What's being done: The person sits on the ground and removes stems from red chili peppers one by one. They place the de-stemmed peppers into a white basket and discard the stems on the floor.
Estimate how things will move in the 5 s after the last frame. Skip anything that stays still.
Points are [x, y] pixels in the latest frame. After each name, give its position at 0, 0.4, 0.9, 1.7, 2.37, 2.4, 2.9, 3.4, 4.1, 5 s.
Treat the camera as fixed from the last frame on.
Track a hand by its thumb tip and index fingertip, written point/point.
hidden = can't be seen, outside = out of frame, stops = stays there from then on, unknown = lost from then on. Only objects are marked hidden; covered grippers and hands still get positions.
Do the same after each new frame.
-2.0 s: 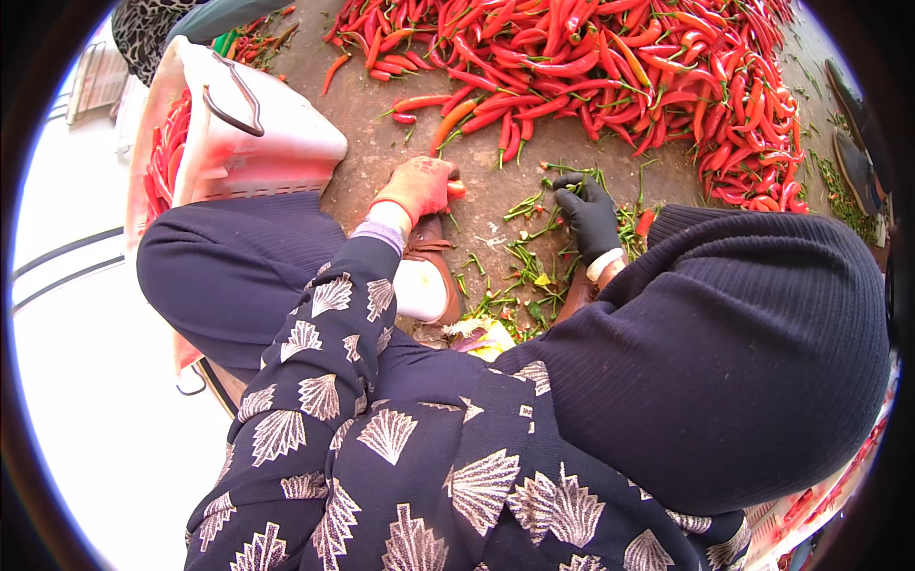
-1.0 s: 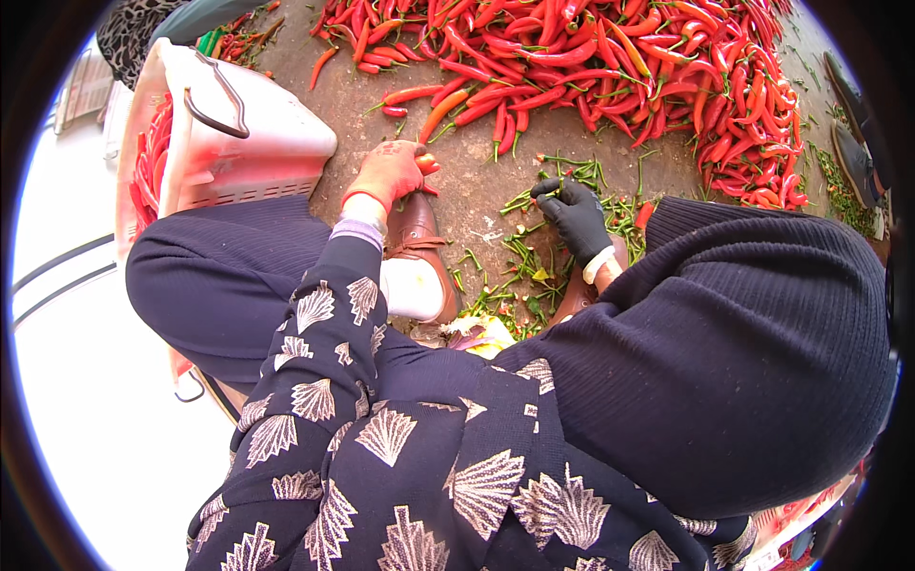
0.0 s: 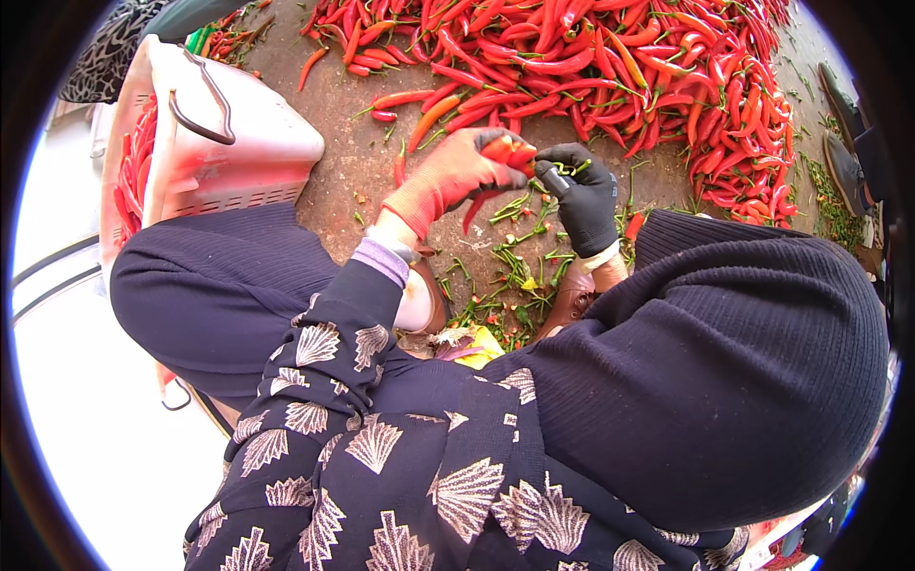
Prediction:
bunch of red chili peppers: [509, 153] [512, 152] [129, 115] hidden hidden hidden hidden hidden hidden hidden
thin curved red chili pepper: [473, 211] [401, 178] [401, 178] [401, 178] [401, 178] [413, 182] [408, 158] hidden hidden hidden
bunch of red chili peppers: hidden hidden hidden hidden [400, 155] [401, 152] [400, 140] [508, 172] [448, 138] [501, 149]
short red chili pepper: [497, 142] [497, 142] [497, 142] [497, 142] [497, 142] [497, 142] [497, 142] [497, 142] [497, 142] [514, 153]
left hand: [516, 177]/[516, 155] [519, 176]/[517, 142] [144, 119]/[138, 106] [535, 210]/[546, 198] [411, 158]/[389, 157] [413, 158]/[391, 156] [411, 152]/[398, 141] [525, 195]/[522, 174] [454, 151]/[454, 141] [511, 163]/[519, 149]
right hand: [538, 166]/[541, 160] [547, 182]/[541, 185] [526, 147]/[513, 136] [551, 167]/[544, 171] [539, 202]/[540, 194] [542, 202]/[544, 195] [520, 199]/[518, 191] [531, 169]/[531, 163] [519, 162]/[511, 149] [535, 147]/[531, 147]

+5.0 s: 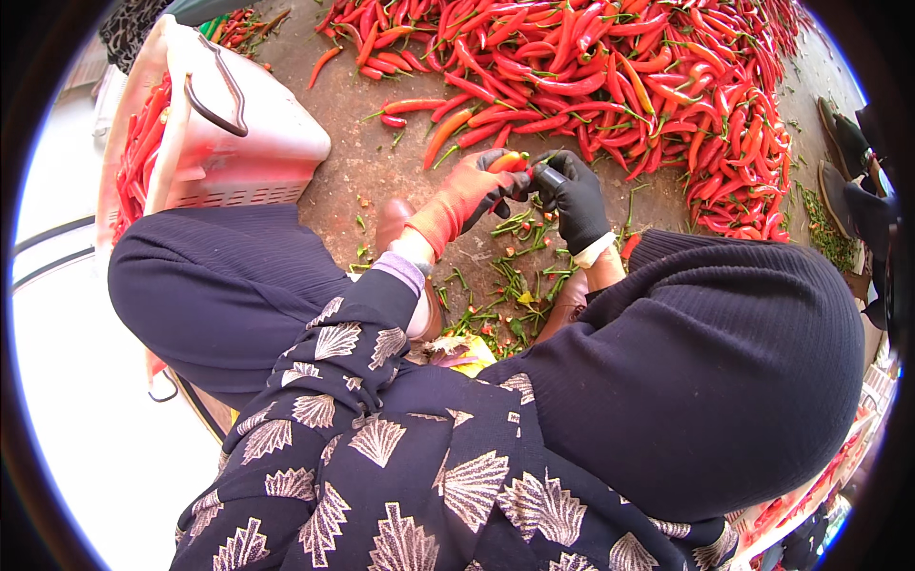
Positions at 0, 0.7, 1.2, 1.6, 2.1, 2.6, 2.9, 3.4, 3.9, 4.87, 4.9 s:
bunch of red chili peppers: [508, 164] [447, 111] [498, 147] [512, 153] [420, 99] [513, 162] [485, 132] [428, 143] [502, 177] [442, 129] [447, 127]
long orange-red chili pepper: [445, 134] [445, 134] [445, 134] [445, 134] [445, 134] [445, 134] [447, 130] [451, 125] [505, 173] hidden hidden
left hand: [517, 179]/[525, 165] [457, 119]/[460, 112] [505, 164]/[508, 139] [515, 169]/[517, 152] [440, 108]/[435, 93] [523, 183]/[521, 154] [495, 146]/[485, 126] [446, 162]/[421, 139] [516, 202]/[507, 171] [458, 124]/[450, 119] [463, 123]/[456, 115]
right hand: [541, 164]/[538, 164] [505, 167]/[487, 157] [525, 157]/[527, 150] [520, 169]/[514, 173] [481, 155]/[473, 147] [533, 152]/[531, 155] [532, 167]/[525, 176] [510, 186]/[507, 179] [524, 172]/[522, 174] [499, 121]/[501, 100] [502, 122]/[504, 99]

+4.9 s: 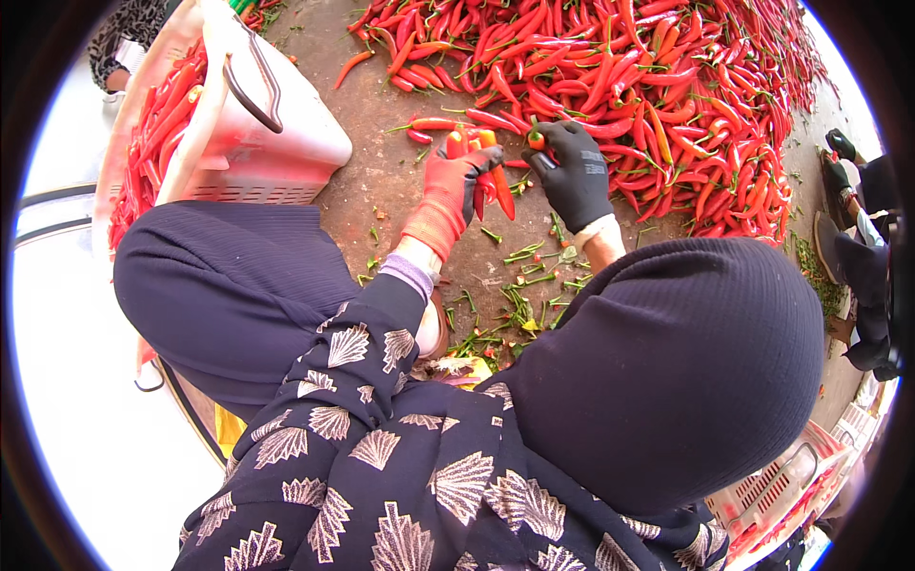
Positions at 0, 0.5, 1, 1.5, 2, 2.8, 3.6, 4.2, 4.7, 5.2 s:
bunch of red chili peppers: [475, 151] [528, 186] [541, 191] [541, 206] [541, 204] hidden hidden hidden hidden hidden
bunch of red chili peppers: hidden hidden hidden hidden hidden hidden [625, 232] hidden hidden [651, 210]
left hand: [492, 149]/[485, 140] [543, 202]/[540, 172] [538, 212]/[547, 182] [535, 218]/[545, 186] [528, 209]/[537, 182] unknown
right hand: [530, 155]/[536, 133] [571, 182]/[569, 179] [587, 201]/[589, 195] [571, 199]/[563, 190] [561, 209]/[566, 205] [651, 158]/[651, 146] [623, 225]/[630, 218] [663, 166]/[672, 142] [687, 210]/[678, 188] [639, 218]/[639, 199]

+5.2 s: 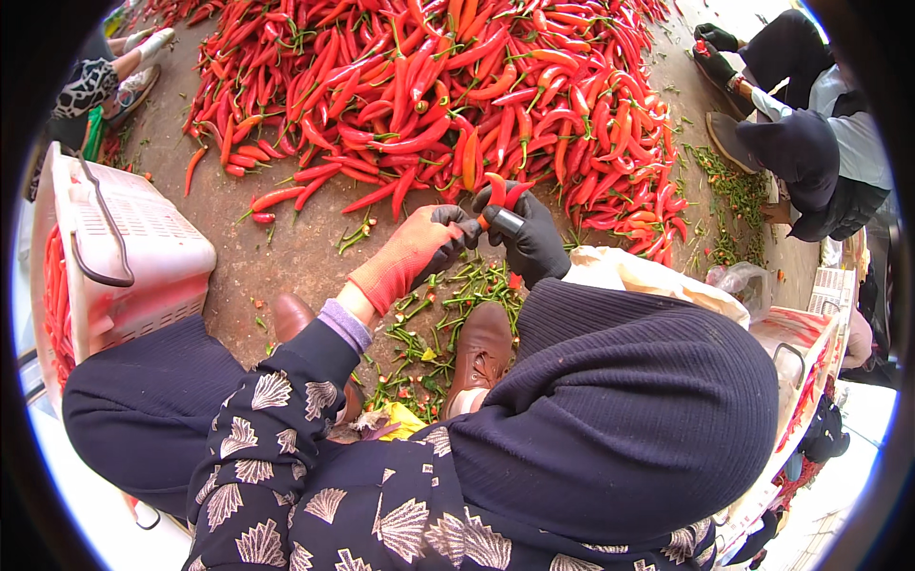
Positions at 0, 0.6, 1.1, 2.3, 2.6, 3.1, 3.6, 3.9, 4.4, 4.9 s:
bunch of red chili peppers: [500, 197] [616, 93] [557, 146] [528, 189] [547, 124] [530, 165] [484, 212] [466, 234] [585, 207] [574, 155]
left hand: [467, 235]/[475, 234] [478, 214]/[485, 216] [477, 203]/[486, 214] [473, 193]/[481, 200] [470, 204]/[477, 209] [454, 203]/[465, 205] [461, 246]/[470, 248] [448, 244]/[457, 246] [479, 199]/[480, 204] [461, 217]/[465, 222]
right hand: [488, 212]/[485, 191] [604, 104]/[620, 99] [566, 152]/[560, 159] [518, 171]/[523, 161] [527, 123]/[553, 113] [511, 158]/[523, 147] [484, 212]/[469, 195] [455, 245]/[467, 214] [580, 186]/[583, 170] [580, 156]/[584, 131]

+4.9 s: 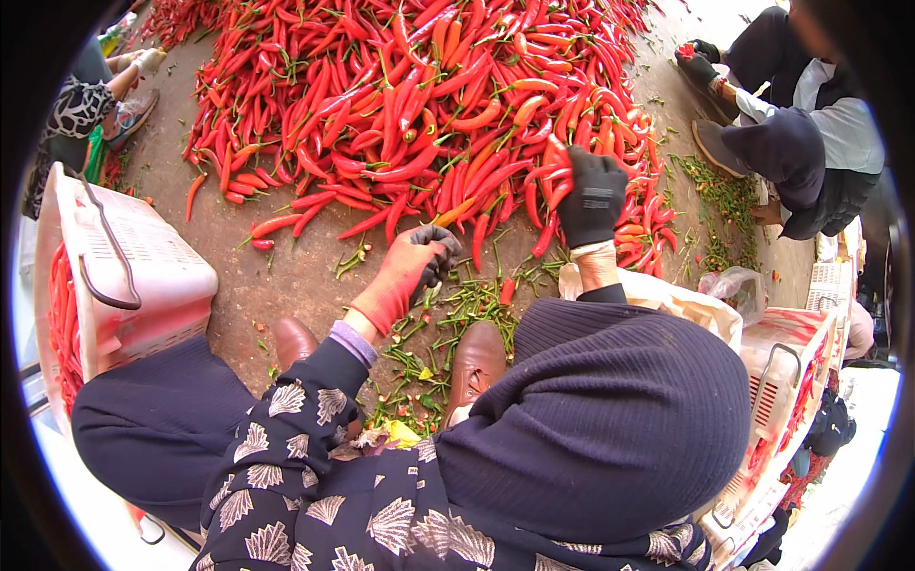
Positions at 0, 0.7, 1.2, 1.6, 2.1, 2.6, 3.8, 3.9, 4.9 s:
bunch of red chili peppers: [559, 174] [518, 215] [482, 47] hidden hidden hidden hidden hidden hidden
yellow-orange chili pepper: [455, 213] [455, 213] [455, 213] [455, 213] [455, 213] [455, 213] [455, 213] [455, 213] [448, 236]
bunch of red chili peppers: hidden hidden hidden hidden hidden hidden [521, 250] [517, 250] [465, 239]
left hand: [452, 240]/[456, 245] [473, 227]/[476, 235] [442, 233]/[440, 229] [439, 287]/[442, 279] [459, 305]/[459, 297] [460, 258]/[458, 248] [483, 272]/[493, 276] [483, 274]/[491, 278] [401, 210]/[409, 212]
right hand: [564, 176]/[567, 151] [515, 218]/[525, 194] [490, 43]/[469, 30] unknown

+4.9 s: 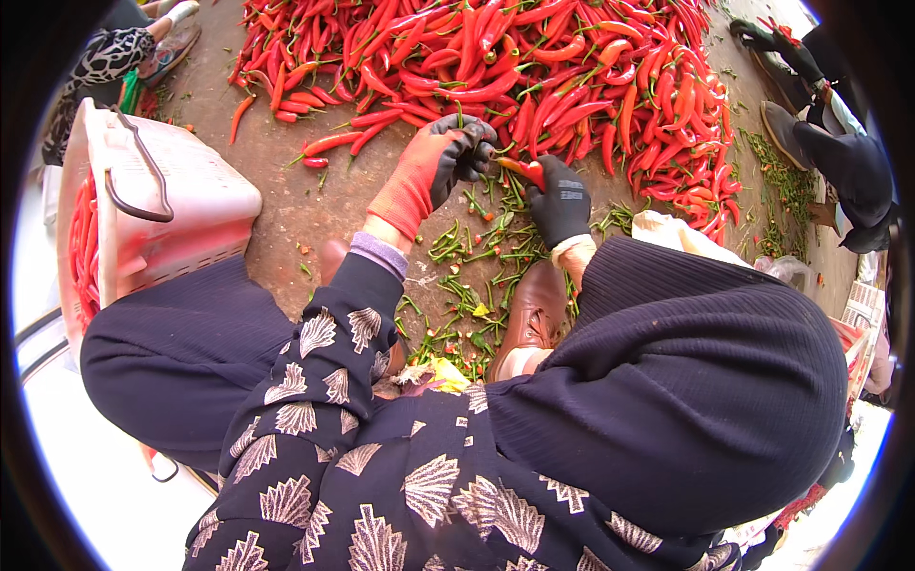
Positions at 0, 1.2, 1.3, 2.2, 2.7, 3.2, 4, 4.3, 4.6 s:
bunch of red chili peppers: [535, 174] [696, 191] [681, 174] [546, 212] [578, 175] [548, 215] outside hidden hidden
left hand: [475, 132]/[484, 135] [509, 182]/[516, 186] [512, 185]/[519, 190] [536, 177]/[533, 177] [483, 136]/[491, 146] [540, 182]/[540, 173] [514, 122]/[519, 128] [529, 196]/[533, 188] [524, 235]/[528, 223]
right hand: [536, 184]/[543, 165] [675, 200]/[688, 188] [659, 180]/[673, 167] [559, 226]/[561, 207] [584, 186]/[587, 166] [565, 232]/[563, 219] [571, 37]/[559, 9] unknown

